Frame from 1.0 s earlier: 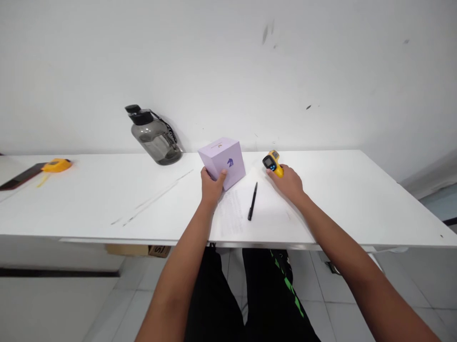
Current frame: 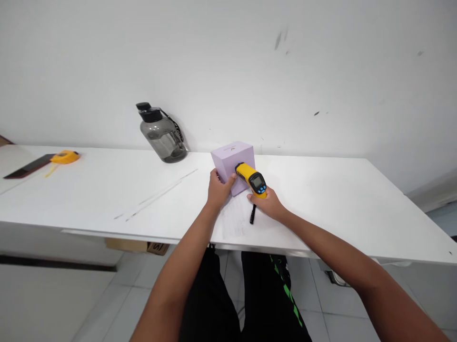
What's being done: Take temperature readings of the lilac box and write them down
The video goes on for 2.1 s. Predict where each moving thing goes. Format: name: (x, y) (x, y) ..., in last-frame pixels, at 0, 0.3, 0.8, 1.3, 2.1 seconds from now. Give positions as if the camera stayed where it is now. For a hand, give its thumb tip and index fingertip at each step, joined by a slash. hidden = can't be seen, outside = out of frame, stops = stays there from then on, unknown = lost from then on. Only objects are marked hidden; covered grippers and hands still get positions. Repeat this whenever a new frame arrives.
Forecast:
yellow infrared thermometer: (252, 180) (254, 178) (255, 178) (254, 178) (266, 175)
left hand: (235, 173)/(222, 169) (236, 174)/(223, 170) (236, 174)/(223, 169) (235, 174)/(223, 170) (231, 173)/(214, 163)
right hand: (247, 195)/(252, 192) (247, 194)/(252, 191) (245, 193)/(252, 190) (246, 193)/(253, 190) (255, 190)/(265, 180)

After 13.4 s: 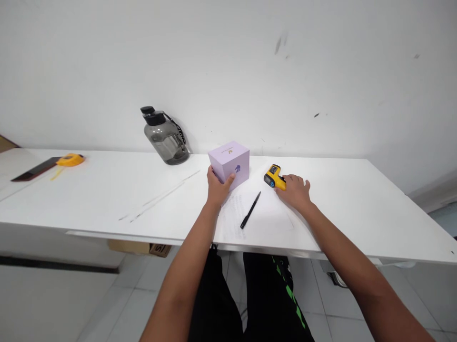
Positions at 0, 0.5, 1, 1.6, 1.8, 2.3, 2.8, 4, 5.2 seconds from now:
lilac box: hidden (230, 164) (229, 166) (231, 169) (234, 169) (236, 169) (239, 170) (224, 164) (224, 164)
yellow infrared thermometer: (276, 178) (277, 178) (274, 171) (257, 185) (258, 184) (258, 183) (258, 183) (278, 173) (277, 172)
right hand: (277, 187)/(281, 179) (278, 188)/(282, 184) (266, 183)/(273, 184) (252, 201)/(258, 198) (252, 201)/(257, 197) (253, 199)/(258, 195) (253, 199)/(258, 197) (267, 185)/(270, 179) (266, 185)/(270, 179)

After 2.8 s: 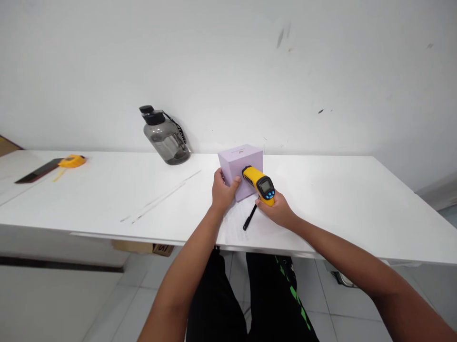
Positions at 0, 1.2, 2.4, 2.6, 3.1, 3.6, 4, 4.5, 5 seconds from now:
lilac box: (241, 169) (225, 163) stops
yellow infrared thermometer: (261, 183) (282, 172) (281, 172) (280, 172) (280, 172) (279, 172) (270, 175) (282, 172) (284, 174)
left hand: (240, 176)/(225, 169) (232, 172)/(211, 165) stops
right hand: (255, 200)/(260, 197) (270, 185)/(273, 178) (269, 185)/(272, 178) (269, 185)/(272, 179) (268, 186)/(272, 179) (268, 186)/(271, 178) (264, 185)/(269, 173) (277, 180)/(283, 174) (280, 183)/(286, 176)

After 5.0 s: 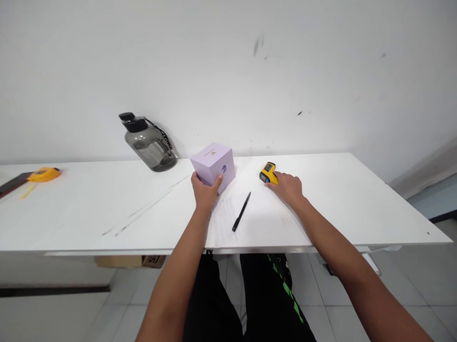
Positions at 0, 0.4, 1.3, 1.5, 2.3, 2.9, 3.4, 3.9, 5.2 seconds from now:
black pen: (241, 212) (241, 212) (243, 220) (238, 200) (253, 217) (255, 218) (254, 217) stops
right hand: (267, 183)/(273, 176) (266, 181)/(265, 173) (252, 207)/(247, 212) (251, 196)/(246, 198) (232, 220)/(228, 220) (238, 230)/(238, 232) stops

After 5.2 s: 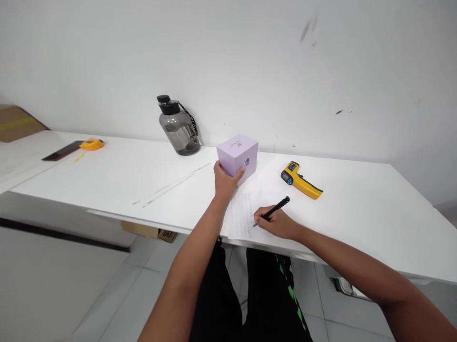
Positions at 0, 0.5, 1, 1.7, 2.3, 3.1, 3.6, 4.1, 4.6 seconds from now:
black pen: (272, 211) (273, 214) (274, 222) (255, 208) (257, 204) stops
left hand: (243, 169)/(222, 159) (243, 168)/(222, 159) (241, 167)/(221, 157) (238, 166)/(217, 156) (236, 164)/(216, 155) (236, 164)/(215, 154) stops
right hand: (253, 221)/(256, 224) (255, 225)/(257, 227) (259, 210)/(255, 207) (268, 196)/(262, 192) (281, 186)/(279, 180) (292, 184)/(297, 177) (291, 184)/(300, 173) (291, 183)/(299, 178) (292, 183)/(299, 177)

